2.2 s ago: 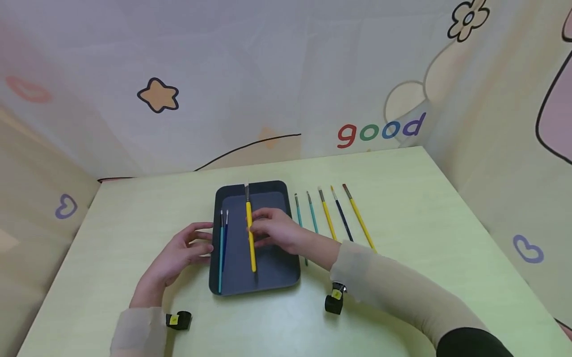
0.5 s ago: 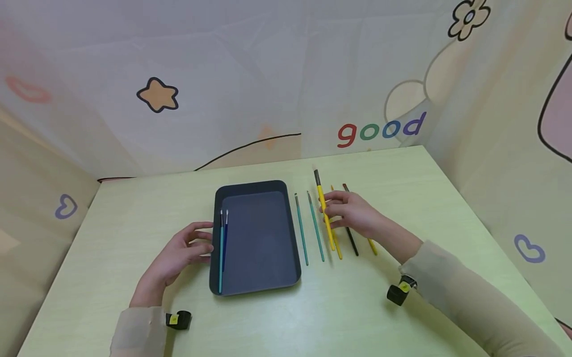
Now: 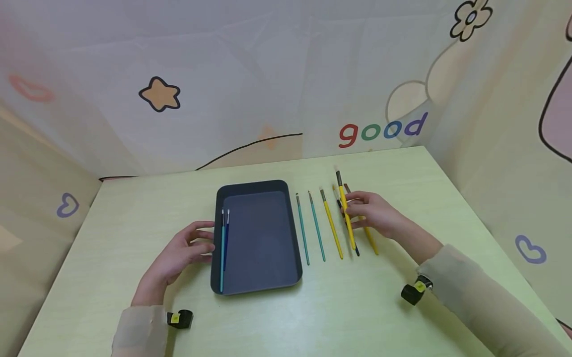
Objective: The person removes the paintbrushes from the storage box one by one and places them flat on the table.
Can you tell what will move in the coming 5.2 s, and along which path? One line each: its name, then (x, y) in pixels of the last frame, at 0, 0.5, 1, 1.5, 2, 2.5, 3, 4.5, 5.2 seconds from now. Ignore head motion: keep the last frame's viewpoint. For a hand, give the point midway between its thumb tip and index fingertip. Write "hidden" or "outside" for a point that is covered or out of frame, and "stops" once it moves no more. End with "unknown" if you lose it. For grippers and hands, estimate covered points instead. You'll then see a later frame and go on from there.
thick yellow paintbrush: (345, 208) (362, 211) (376, 213) stops
right hand: (343, 202) (357, 205) (370, 208) (375, 210) (373, 209) (373, 209) (352, 196) (253, 226) (235, 233)

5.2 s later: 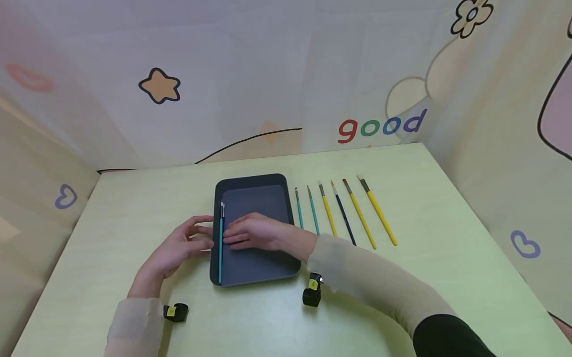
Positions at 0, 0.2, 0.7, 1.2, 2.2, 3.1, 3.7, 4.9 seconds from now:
teal paintbrush: (221, 243) (221, 242) (221, 244) (226, 242) (264, 220) (296, 211) (329, 207) (379, 201)
right hand: (234, 227) (233, 226) (228, 231) (230, 230) (265, 207) (296, 200) (326, 197) (371, 191)

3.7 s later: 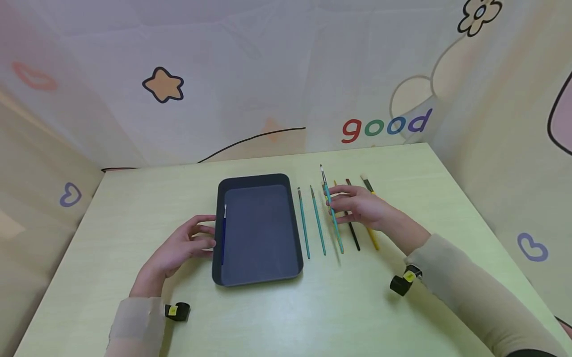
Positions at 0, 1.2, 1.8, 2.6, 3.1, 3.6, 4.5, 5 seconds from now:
teal paintbrush: (332, 208) (382, 203) (395, 207) stops
right hand: (329, 197) (374, 192) (385, 196) (390, 200) (389, 198) (362, 187) (288, 200) (258, 209)

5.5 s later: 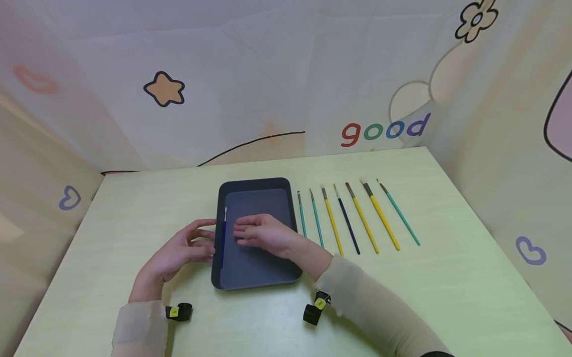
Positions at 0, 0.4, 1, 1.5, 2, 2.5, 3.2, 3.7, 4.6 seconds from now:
dark blue paintbrush with white tip: (223, 238) (223, 238) (222, 239) (221, 242) (220, 246) (223, 243) (245, 230) (270, 213) (287, 215)
dark gray storage tray: (256, 233) (256, 233) (256, 233) (256, 233) (256, 233) (256, 233) (258, 233) (246, 232) (239, 231)
left hand: (224, 231) (224, 231) (224, 231) (225, 231) (225, 231) (225, 227) (225, 227) (216, 226) (209, 226)
right hand: (245, 224) (239, 228) (235, 225) (230, 233) (227, 238) (228, 233) (249, 219) (272, 203) (288, 203)

